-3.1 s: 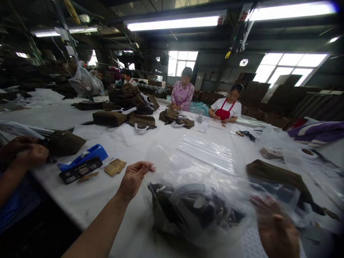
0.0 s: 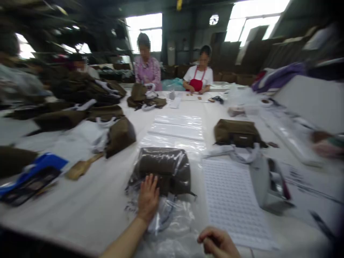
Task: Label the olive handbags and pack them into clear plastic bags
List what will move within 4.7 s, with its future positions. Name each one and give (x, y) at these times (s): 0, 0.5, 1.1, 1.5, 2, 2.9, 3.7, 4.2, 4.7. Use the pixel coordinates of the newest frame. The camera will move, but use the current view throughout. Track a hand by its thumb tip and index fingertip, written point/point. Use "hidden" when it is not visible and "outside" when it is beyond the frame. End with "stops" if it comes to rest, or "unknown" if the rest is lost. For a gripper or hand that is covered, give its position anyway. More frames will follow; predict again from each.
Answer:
olive handbag: (163, 172) (163, 172) (163, 171) (159, 170) (161, 172) (165, 173) (164, 183) (162, 181) (159, 176)
clear plastic bag: (163, 190) (164, 190) (164, 191) (162, 191) (162, 193) (162, 185) (158, 191) (160, 192) (157, 184)

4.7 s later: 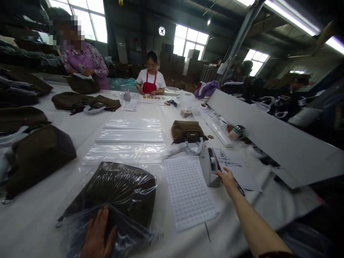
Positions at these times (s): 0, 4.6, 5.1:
olive handbag: (40, 158) (45, 156) (72, 153)
left hand: (114, 229)/(106, 211) outside (40, 95)/(47, 103)

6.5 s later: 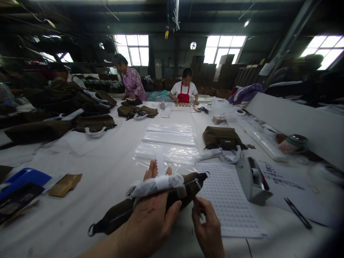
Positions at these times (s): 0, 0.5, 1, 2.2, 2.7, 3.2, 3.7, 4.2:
olive handbag: (148, 204) (164, 223) (165, 245) (168, 205) (169, 197) (149, 173) stops
left hand: (177, 203)/(171, 170) outside/(152, 227) (134, 202)/(140, 216) (165, 210)/(162, 189) (168, 205)/(166, 188) (133, 171)/(135, 170) (158, 150)/(156, 151) (152, 144)/(153, 145)
right hand: (196, 212)/(195, 202) (196, 188)/(195, 185) (203, 209)/(195, 208) (175, 202)/(171, 187) (176, 200)/(171, 188) (195, 164)/(197, 157) (173, 161)/(174, 156) (179, 145)/(178, 147)

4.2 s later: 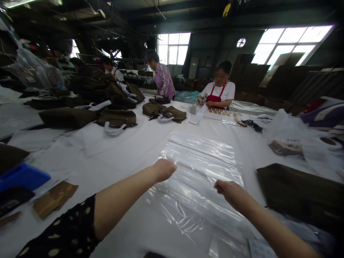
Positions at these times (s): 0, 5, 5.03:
olive handbag: (155, 255) outside outside
clear plastic bag: (193, 197) (204, 257) outside

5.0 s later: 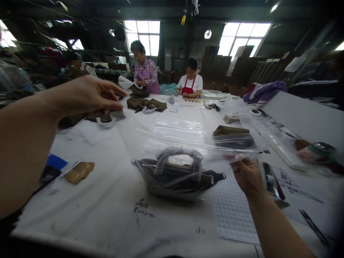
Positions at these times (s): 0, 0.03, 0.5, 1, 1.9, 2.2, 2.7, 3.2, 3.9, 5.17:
olive handbag: (177, 179) (178, 180) (184, 180) (180, 159) (170, 179) stops
clear plastic bag: (180, 161) (181, 163) (187, 168) (180, 172) (169, 189) stops
sheet of label stickers: hidden hidden hidden hidden (234, 203) (234, 203) (233, 202) (235, 200) (241, 200) (203, 174)
small white sticker: hidden hidden hidden hidden hidden hidden hidden hidden (251, 174) (152, 164)
left hand: (118, 104)/(117, 94) (115, 96)/(113, 88) (133, 144)/(137, 144) (127, 158)/(127, 165) (197, 193)/(198, 195) (226, 178)/(223, 171) (232, 171)/(225, 163) (243, 172)/(240, 172) (250, 179)/(243, 179) (154, 187)/(153, 176)
right hand: (236, 161)/(233, 158) (235, 159)/(233, 159) (233, 164)/(230, 163) (221, 178)/(220, 180) (270, 230)/(267, 231) (278, 247)/(275, 243) (256, 209)/(253, 207) (249, 173)/(248, 171) (252, 177)/(249, 178) (153, 164)/(154, 167)

